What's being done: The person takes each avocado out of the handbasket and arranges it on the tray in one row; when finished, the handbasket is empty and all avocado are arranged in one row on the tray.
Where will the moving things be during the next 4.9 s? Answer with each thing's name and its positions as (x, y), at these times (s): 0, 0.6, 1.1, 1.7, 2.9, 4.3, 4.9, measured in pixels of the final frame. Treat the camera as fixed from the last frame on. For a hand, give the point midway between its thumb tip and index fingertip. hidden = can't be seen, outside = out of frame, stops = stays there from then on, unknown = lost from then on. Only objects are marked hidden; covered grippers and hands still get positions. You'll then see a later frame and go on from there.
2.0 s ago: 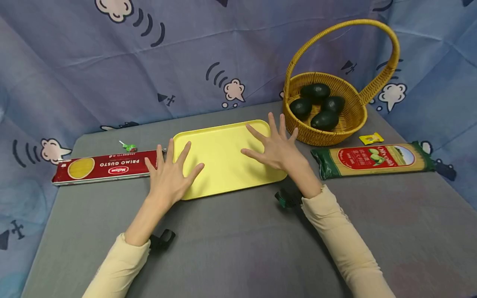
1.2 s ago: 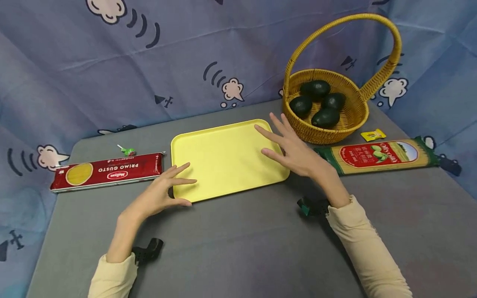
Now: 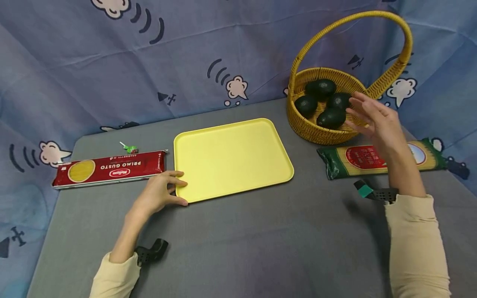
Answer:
dark green avocado: (331, 118) (331, 118) (331, 118) (331, 118) (316, 119) (327, 115) (332, 112)
right hand: (364, 99) (351, 98) (349, 103) (335, 118) (323, 118) (335, 109) (341, 105)

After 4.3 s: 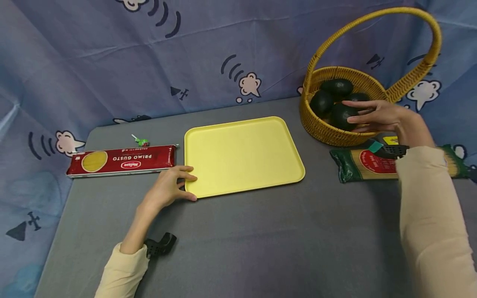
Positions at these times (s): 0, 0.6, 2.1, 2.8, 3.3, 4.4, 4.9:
dark green avocado: (344, 116) (349, 113) (326, 115) (288, 128) (271, 132) (238, 130) (223, 129)
right hand: (352, 110) (359, 106) (340, 113) (300, 127) (281, 129) (249, 127) (233, 124)

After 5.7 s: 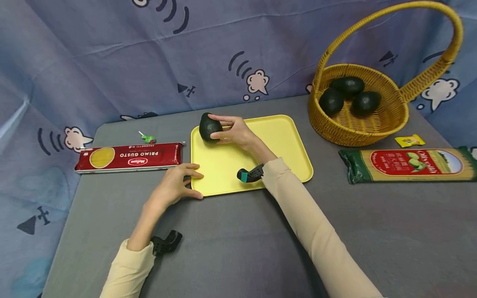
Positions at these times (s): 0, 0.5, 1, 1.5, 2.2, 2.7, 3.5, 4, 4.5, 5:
dark green avocado: (210, 128) (202, 130) (200, 128) stops
right hand: (218, 126) (209, 127) (211, 128) (211, 127) (223, 124) (248, 124) (289, 113) (326, 105) (370, 95) (383, 93)

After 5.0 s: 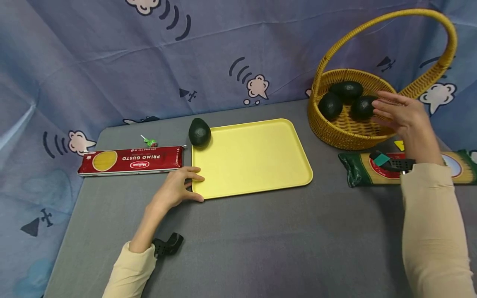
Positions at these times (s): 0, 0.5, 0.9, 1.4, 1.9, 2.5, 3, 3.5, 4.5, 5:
dark green avocado: (364, 108) (364, 108) (362, 107) (362, 107) (360, 107) (362, 107) (362, 106) (358, 106) (356, 112) (352, 115)

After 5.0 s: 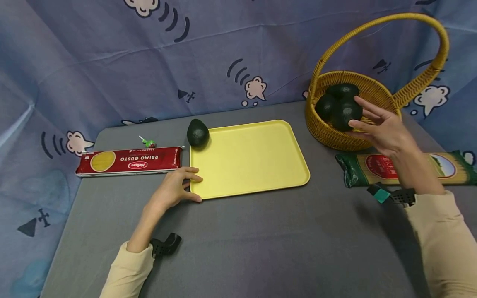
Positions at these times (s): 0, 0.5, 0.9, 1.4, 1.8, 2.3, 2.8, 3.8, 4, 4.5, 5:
dark green avocado: (347, 115) (335, 112) (316, 115) (288, 124) (273, 129) (260, 129) (251, 127) (232, 129) (226, 129) (219, 129) (219, 129)
right hand: (360, 109) (349, 112) (329, 119) (300, 127) (285, 130) (271, 129) (263, 126) (242, 126) (236, 126) (231, 125) (236, 124)

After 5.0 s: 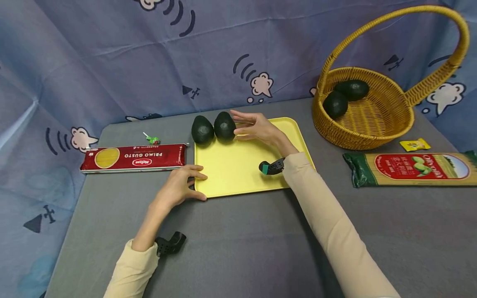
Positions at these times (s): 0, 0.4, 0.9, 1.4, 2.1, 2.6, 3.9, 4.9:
dark green avocado: (335, 104) (335, 104) (335, 104) (335, 104) (335, 104) (335, 104) (336, 106) (347, 108)
right hand: (242, 122) (256, 122) (286, 119) (315, 116) (358, 103) (355, 96) (346, 100) (357, 100)

